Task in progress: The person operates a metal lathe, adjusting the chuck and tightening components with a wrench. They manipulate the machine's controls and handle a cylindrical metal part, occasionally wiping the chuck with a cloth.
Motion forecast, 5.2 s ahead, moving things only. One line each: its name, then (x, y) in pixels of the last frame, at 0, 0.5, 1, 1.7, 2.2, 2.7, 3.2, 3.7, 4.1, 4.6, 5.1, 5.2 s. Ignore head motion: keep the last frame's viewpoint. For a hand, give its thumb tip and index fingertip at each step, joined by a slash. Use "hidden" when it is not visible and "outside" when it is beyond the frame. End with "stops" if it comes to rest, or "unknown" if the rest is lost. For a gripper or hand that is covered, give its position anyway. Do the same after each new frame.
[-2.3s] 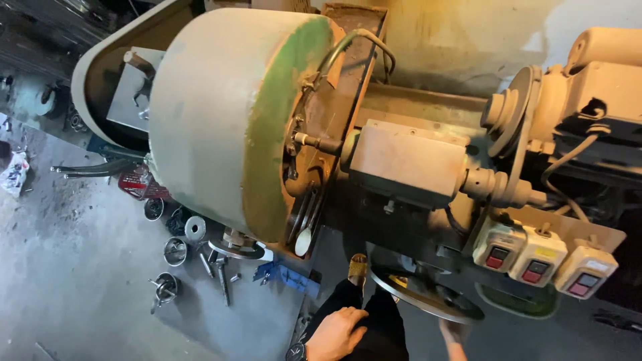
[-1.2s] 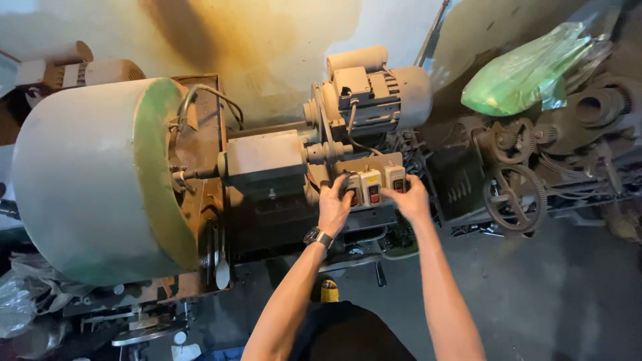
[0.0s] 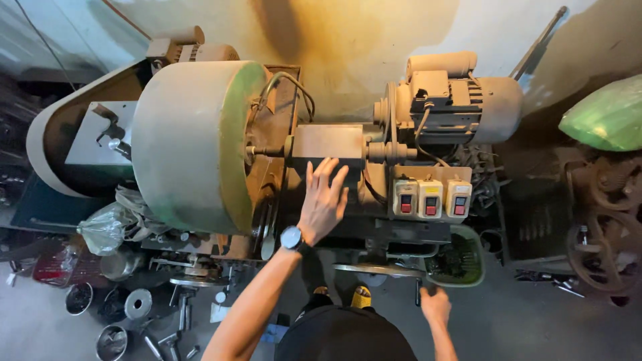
large metal handwheel: (381, 271) (381, 270) (381, 274) (375, 272) (382, 271) (383, 273) (379, 271) (379, 273) (379, 274) (377, 276) (366, 275) (361, 275)
grinding spindle carriage with motor and switches: (328, 146) (327, 150) (318, 152) (318, 150) (315, 149) (318, 150) stops
left hand: (345, 192)/(345, 168) (347, 195)/(349, 160) (349, 195)/(345, 160) (347, 195)/(343, 161) (346, 194)/(342, 160) (344, 196)/(341, 161) (348, 197)/(344, 161) (346, 196)/(340, 162) (344, 195)/(340, 162) (352, 196)/(347, 163) (391, 243)/(401, 216) (407, 243)/(415, 213)
right hand: (423, 286)/(433, 285) (421, 294)/(426, 298) (370, 293)/(376, 295) (400, 296)/(403, 299) (388, 294)/(392, 299) (340, 290)/(344, 295) (414, 292)/(416, 299) (344, 289)/(346, 294) (344, 291)/(346, 296) (420, 296)/(420, 298) (447, 246)/(453, 233) (440, 239)/(448, 216)

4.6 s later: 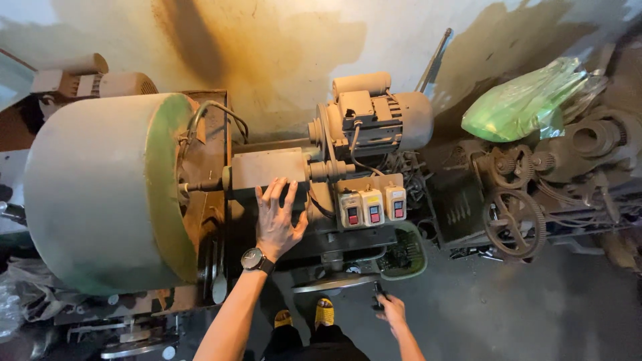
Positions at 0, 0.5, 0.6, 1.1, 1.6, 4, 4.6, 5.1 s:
curved grey-green chuck guard: (110, 193) (110, 193) (110, 193) (110, 193) (110, 193) (138, 205) (99, 75) hidden
grinding spindle carriage with motor and switches: (269, 171) (336, 180) stops
left hand: (303, 214)/(293, 181) (347, 253)/(352, 226) (360, 249)/(364, 219) (364, 254)/(362, 222) (284, 320)/(282, 312) (135, 298)/(91, 293) outside unknown
right hand: (378, 294)/(378, 296) (396, 244)/(399, 231) (389, 240)/(393, 217) (381, 245)/(385, 220) (347, 317)/(349, 312) (279, 320)/(275, 317) (195, 308)/(195, 303) (209, 273)/(209, 269)

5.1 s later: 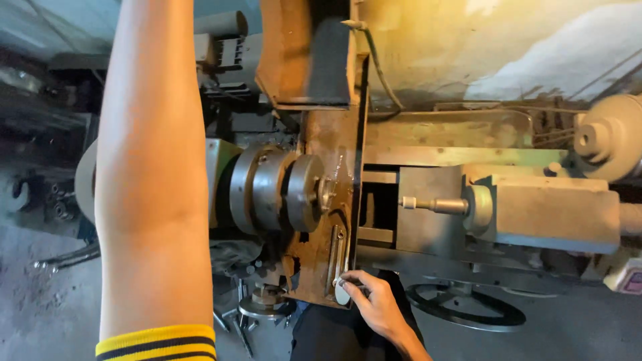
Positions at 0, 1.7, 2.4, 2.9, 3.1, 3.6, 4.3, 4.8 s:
grey wiping cloth: hidden outside (332, 205) (336, 204) (336, 205) (368, 209) (343, 211) (339, 304)
round steel lathe chuck: (279, 191) (279, 191) (278, 193) (277, 187) (278, 192) (280, 194) (288, 182) (273, 196)
right hand: (346, 285)/(344, 278) (434, 343)/(434, 327) (338, 223)/(344, 182) (333, 210)/(328, 185) (335, 212)/(329, 189) (363, 212)/(357, 197) (339, 206)/(328, 193) (348, 310)/(336, 284)

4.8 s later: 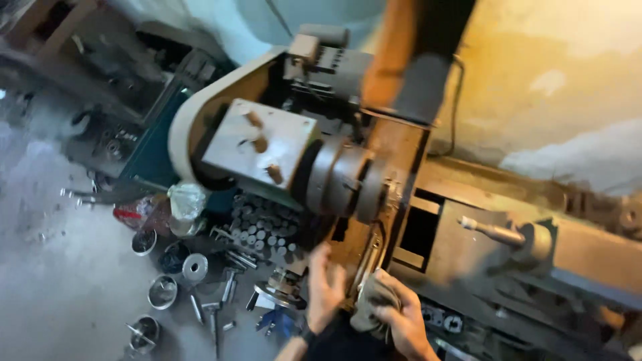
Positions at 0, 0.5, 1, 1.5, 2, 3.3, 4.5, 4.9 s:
grey wiping cloth: (374, 304) (284, 283) (252, 234) stops
small cylindrical metal gear: (272, 171) (272, 171) (265, 177) (356, 273) (399, 218) (391, 198) stops
left hand: (340, 267)/(326, 247) (276, 283)/(270, 262) (257, 234)/(234, 219) (348, 282)/(352, 259) (343, 160)/(349, 146) (335, 177)/(330, 150) (330, 165)/(327, 139) (328, 167)/(318, 141)
right hand: (380, 312)/(375, 286) (290, 289)/(284, 267) (265, 190)/(259, 174) (355, 283)/(351, 269) (396, 224)/(397, 216) (418, 186)/(395, 181) (418, 195)/(405, 190) (358, 293)/(374, 283)

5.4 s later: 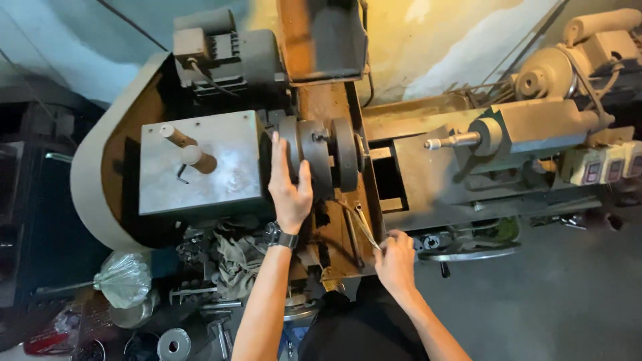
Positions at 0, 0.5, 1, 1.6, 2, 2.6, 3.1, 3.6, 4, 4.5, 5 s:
round steel lathe chuck: (319, 157) (316, 147) (308, 144) (306, 144) (303, 145) (325, 155) (325, 155) (292, 177) (296, 183) (302, 180) (304, 182)
small cylindrical metal gear: (365, 153) (365, 153) hidden hidden hidden (395, 220) (402, 218) (389, 203) (379, 184) (367, 167) (371, 165)
thin steel rod: (352, 236) (374, 253) (352, 214) (354, 208) (357, 217) hidden hidden (359, 240) stops
steel wrench: hidden hidden (348, 109) (346, 108) (348, 110) (362, 193) stops
left hand: (302, 163)/(281, 139) (308, 175)/(285, 153) (372, 140)/(371, 135) (364, 144)/(367, 138) (368, 141)/(366, 142) (407, 225)/(403, 200) (412, 228)/(406, 193) (293, 126)/(276, 125) (295, 180)/(275, 167) (296, 152)/(281, 140) (299, 161)/(282, 142)
right hand: (377, 250)/(382, 248) (395, 285)/(381, 272) (363, 225)/(348, 218) (357, 218)/(348, 214) (369, 237)/(351, 238) (391, 239)/(390, 224) (394, 231)/(384, 225) (391, 213)/(379, 204) (379, 195)/(375, 184) (367, 177)/(365, 163) (370, 175)/(370, 159)

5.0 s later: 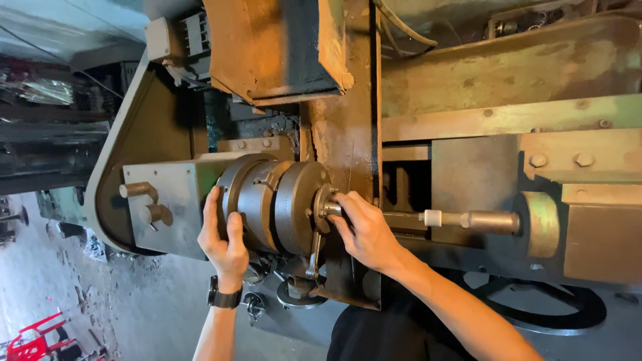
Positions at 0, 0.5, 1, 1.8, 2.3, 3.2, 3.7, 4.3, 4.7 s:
round steel lathe chuck: (274, 205) (275, 202) (270, 204) (267, 202) (264, 198) (262, 203) (246, 204) (287, 158) (293, 154)
thin steel rod: (347, 259) (347, 259) (347, 259) (347, 259) (347, 259) (347, 259) (340, 277) (315, 263) (317, 258)
steel wrench: (316, 251) (316, 251) (316, 251) (316, 251) (316, 251) (316, 251) (314, 201) (311, 140) (317, 130)
left hand: (232, 213)/(215, 189) (236, 216)/(218, 190) (234, 215)/(214, 189) (226, 211)/(207, 186) (223, 211)/(204, 189) (217, 216)/(193, 197) (216, 241)/(180, 222) (345, 179)/(348, 167) (341, 178)/(349, 162)
right hand: (331, 219)/(333, 199) (351, 149)/(324, 153) (326, 143)/(299, 161) (317, 141)/(295, 156) (323, 143)/(330, 155) (366, 268)/(379, 262) (360, 303)/(360, 304) (327, 276)/(318, 261) (330, 268)/(322, 258)

